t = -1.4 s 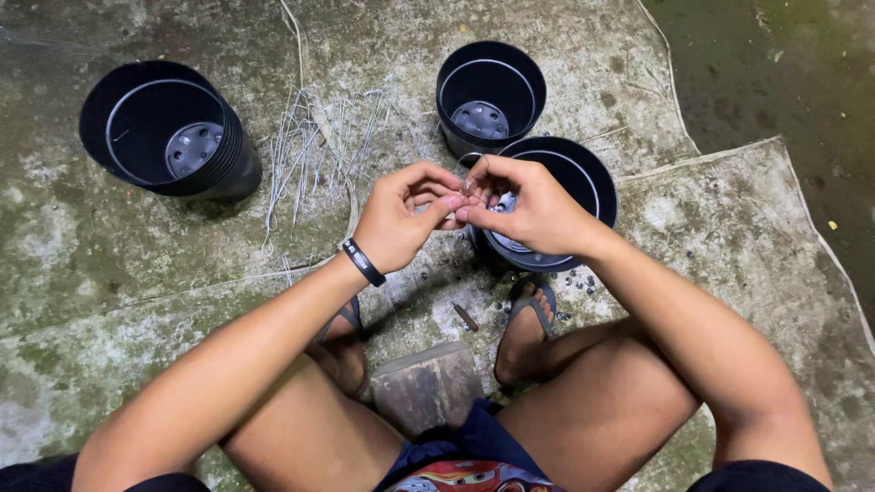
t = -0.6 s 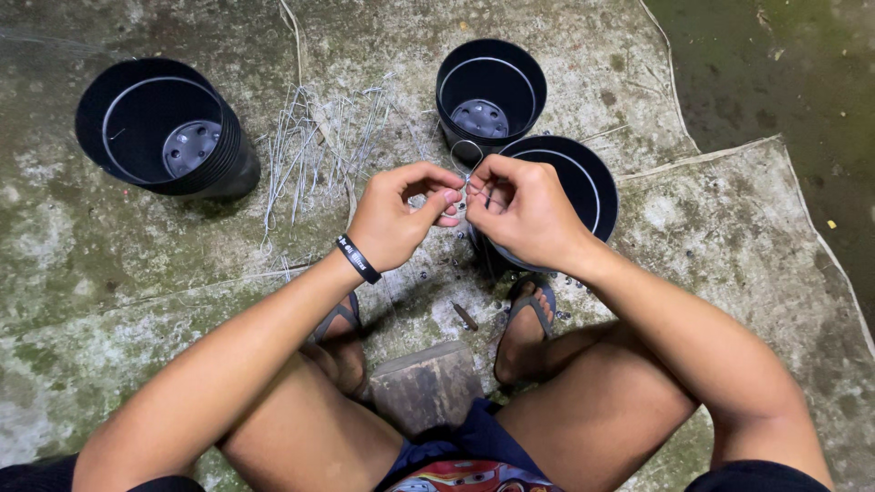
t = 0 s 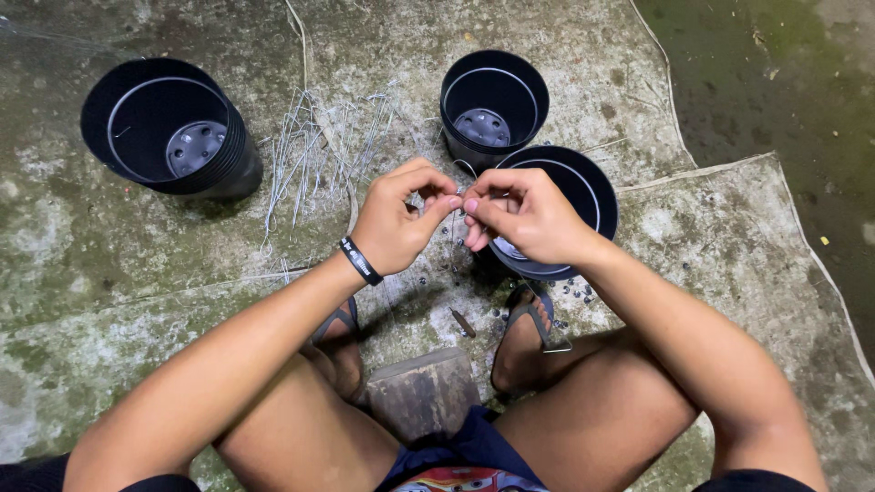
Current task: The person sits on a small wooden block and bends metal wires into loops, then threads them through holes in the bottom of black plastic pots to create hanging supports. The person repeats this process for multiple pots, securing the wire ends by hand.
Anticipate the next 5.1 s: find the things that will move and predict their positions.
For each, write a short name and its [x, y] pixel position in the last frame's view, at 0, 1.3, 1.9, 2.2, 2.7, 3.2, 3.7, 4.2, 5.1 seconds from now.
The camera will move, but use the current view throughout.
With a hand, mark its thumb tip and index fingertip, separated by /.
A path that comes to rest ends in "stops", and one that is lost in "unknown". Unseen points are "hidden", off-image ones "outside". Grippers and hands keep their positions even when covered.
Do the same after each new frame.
three-strand metal wire hanger with hook: [465, 200] [475, 210] [481, 216] [477, 206] [472, 192] [474, 189] [577, 156] [591, 152] [505, 181]
left hand: [454, 204]/[450, 197] [468, 224]/[460, 208] [475, 232]/[472, 232] [471, 218]/[473, 213] [469, 201]/[467, 199] [464, 197]/[457, 184] [376, 191]/[379, 236] [400, 192]/[395, 190] [452, 217]/[460, 182]
right hand: [469, 206]/[464, 211] [472, 204]/[484, 208] [481, 212]/[488, 213] [477, 201]/[483, 203] [471, 191]/[479, 188] [473, 183]/[475, 188] [619, 122]/[619, 125] [639, 113]/[639, 121] [510, 176]/[509, 177]

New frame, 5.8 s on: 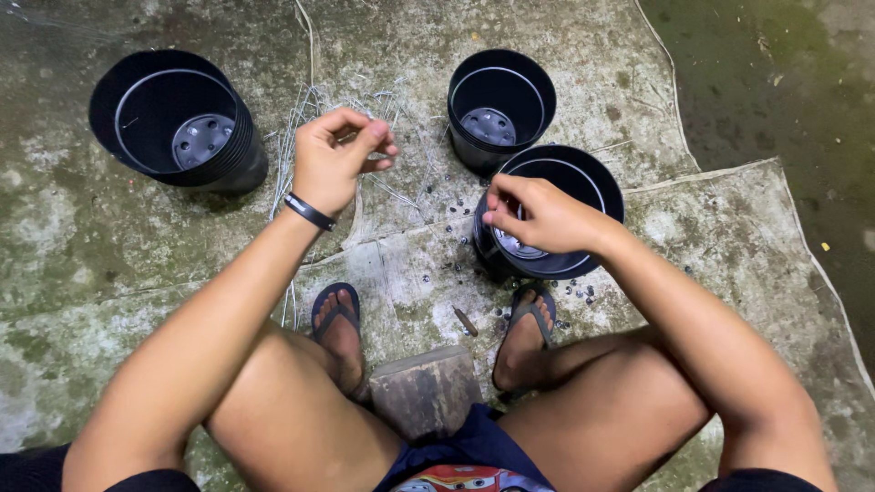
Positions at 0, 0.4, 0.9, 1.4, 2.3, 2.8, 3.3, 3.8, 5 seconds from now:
three-strand metal wire hanger with hook: [431, 171] [419, 179] [418, 180] [418, 150] [438, 143] [721, 85] [620, 37] [629, 29] [554, 33]
black plastic pot: [552, 212] [552, 212] [552, 212] [552, 212] [552, 212] [552, 212] [548, 211] [546, 238] [539, 322]
left hand: [380, 125]/[380, 129] [358, 114]/[353, 121] [353, 108]/[353, 123] [339, 94]/[341, 108] [405, 39]/[400, 45] [473, 233]/[511, 197] [482, 236]/[481, 241] [476, 322]/[499, 305] [474, 375]/[473, 343]
right hand: [487, 221]/[499, 211] [496, 247]/[490, 243] [499, 265]/[511, 262] [521, 205]/[528, 202] [517, 258]/[514, 262] [686, 146]/[680, 151] [594, 83]/[589, 86] [630, 93]/[628, 95] [604, 200]/[605, 204]

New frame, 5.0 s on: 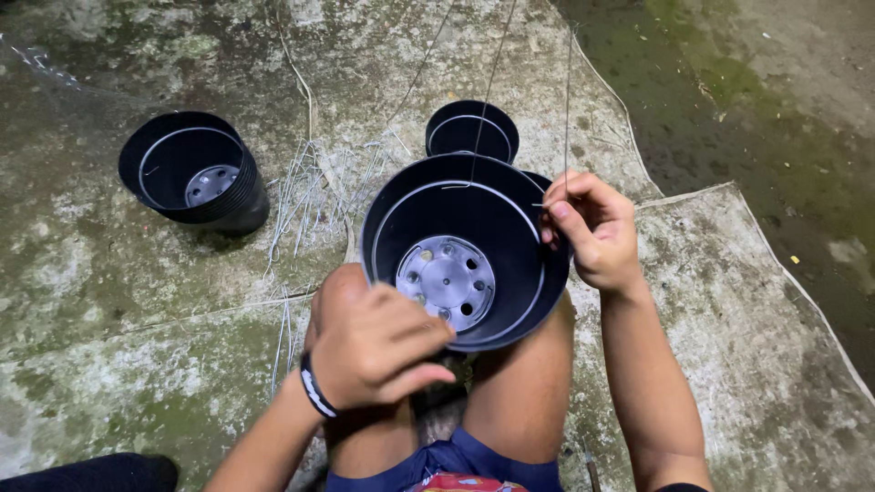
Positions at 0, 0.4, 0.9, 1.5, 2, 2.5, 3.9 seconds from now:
three-strand metal wire hanger with hook: [495, 75] [507, 78] [524, 86] [427, 122] [427, 121] [487, 113] [541, 126]
left hand: [449, 363]/[445, 331] [388, 166]/[403, 160] [397, 196]/[401, 197] [372, 212]/[373, 219] [377, 211]/[380, 215] [380, 218]/[384, 220] [392, 222]/[394, 224]
right hand: [554, 206]/[556, 210] [566, 215]/[570, 217] [603, 210]/[596, 211] [544, 255]/[541, 251] [544, 253]/[541, 247] [564, 228]/[559, 219] [532, 231]/[546, 216]

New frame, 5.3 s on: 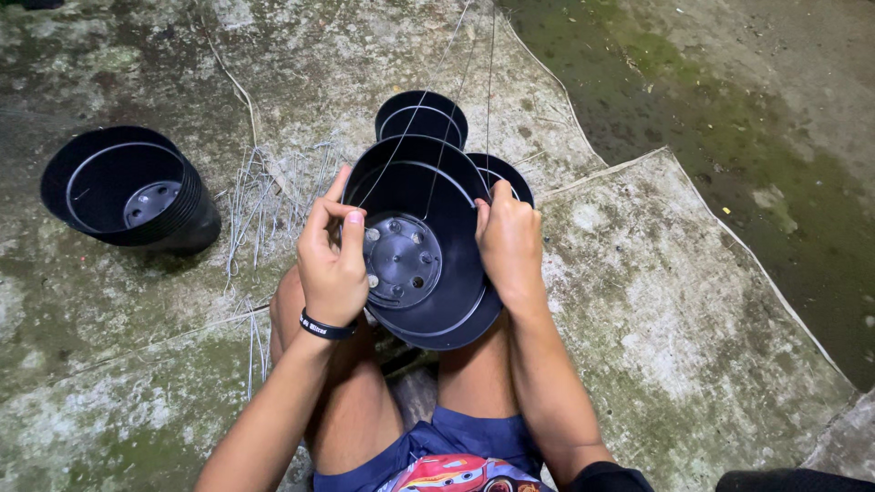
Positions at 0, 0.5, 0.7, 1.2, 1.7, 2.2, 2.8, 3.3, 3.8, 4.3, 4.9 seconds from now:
three-strand metal wire hanger with hook: [455, 102] [464, 103] [465, 104] [472, 108] [462, 108] [453, 95] [394, 83] [412, 80] [418, 84] [443, 88] [386, 112]
black plastic pot: [421, 243] [423, 243] [424, 242] [424, 242] [422, 242] [432, 232] [412, 239] [418, 240] [421, 238] [431, 230] [439, 233]
left hand: [357, 213]/[357, 222] [355, 215]/[356, 224] [356, 215]/[357, 224] [352, 217]/[351, 225] [347, 217]/[347, 218] [323, 181]/[324, 177] [374, 195]/[375, 186] [386, 187]/[387, 174] [391, 185]/[387, 174] [390, 188]/[387, 176] [388, 251]/[394, 223]
right hand: [479, 198]/[494, 201] [477, 195]/[491, 202] [479, 192]/[494, 198] [483, 187]/[500, 199] [501, 190]/[527, 182] [354, 300]/[369, 282] [463, 262]/[471, 247] [472, 263]/[477, 250] [464, 265]/[472, 253] [454, 265]/[464, 255] [469, 293]/[475, 283]

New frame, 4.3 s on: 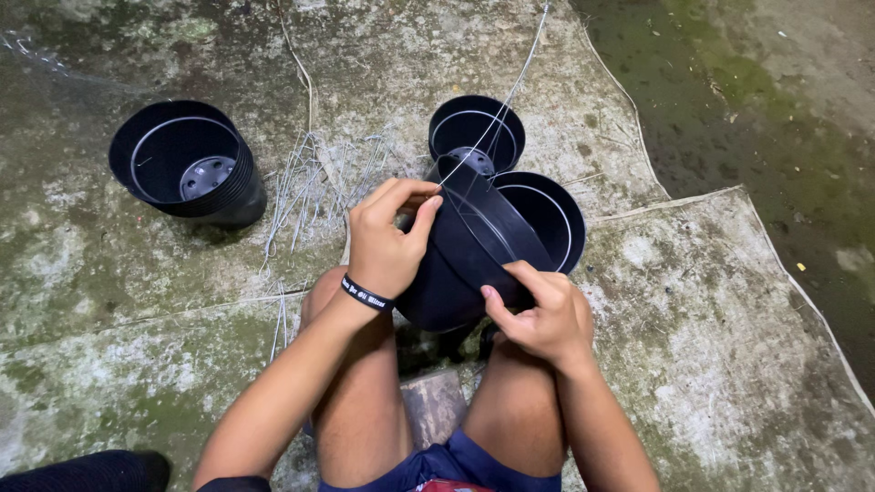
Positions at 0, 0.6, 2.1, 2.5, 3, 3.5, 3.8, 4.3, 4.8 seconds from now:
three-strand metal wire hanger with hook: [506, 104] [442, 124] [479, 191] [465, 176] [449, 171] [439, 167] [436, 175] [419, 183] [457, 178]
black plastic pot: [469, 249] [477, 254] [470, 268] stops
left hand: [434, 201]/[432, 188] [422, 266]/[432, 239] [411, 366]/[425, 323] [417, 360]/[419, 326] [422, 351]/[415, 319] [418, 349]/[423, 317] [419, 342]/[419, 317] [416, 344]/[409, 325] [417, 339]/[417, 325]
right hand: [487, 288]/[500, 280] [499, 321]/[507, 312] [508, 116]/[489, 109] [481, 96]/[469, 82] [459, 67]/[436, 58] [431, 64]/[418, 68] [432, 77]/[418, 64] [404, 100]/[398, 88] [467, 88]/[454, 76]

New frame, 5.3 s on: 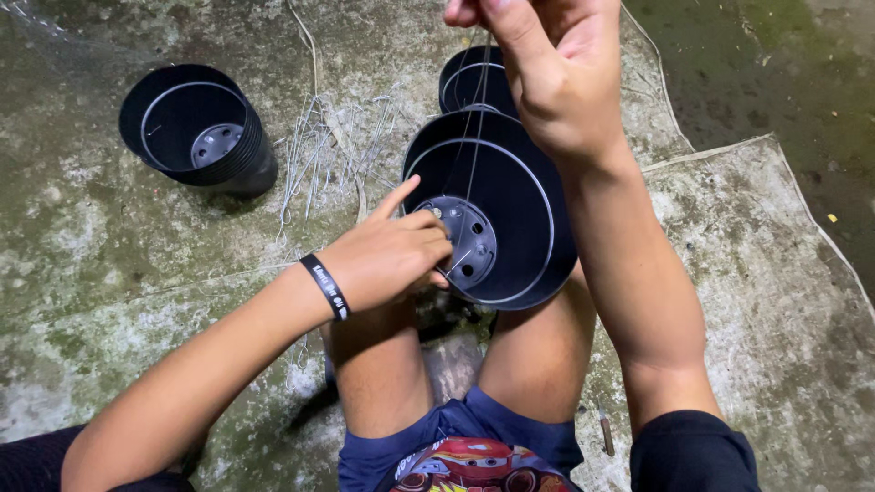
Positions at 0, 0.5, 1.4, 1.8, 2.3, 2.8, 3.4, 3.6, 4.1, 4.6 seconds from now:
three-strand metal wire hanger with hook: [477, 123] [487, 118] [524, 120] [469, 110] [496, 115] [498, 111] [477, 103] [461, 106] [450, 115] [449, 111]
black plastic pot: [488, 212] [489, 212] [487, 204] [475, 196] [472, 196] [476, 196] [472, 197] [470, 198] [475, 198] [479, 195]
left hand: [440, 289]/[436, 259] [449, 288]/[444, 277] [467, 290]/[458, 274] [465, 275]/[459, 266] [461, 271]/[464, 260] [463, 268]/[460, 261] [439, 268]/[457, 248] [462, 260]/[457, 251] [465, 257]/[462, 254] [468, 255]/[466, 254]
right hand: outside outside outside [487, 198]/[479, 171] [484, 230]/[482, 237] [488, 223]/[483, 233] [473, 207]/[468, 215] [468, 221]/[466, 212] [470, 285]/[475, 261] [479, 255]/[474, 257]

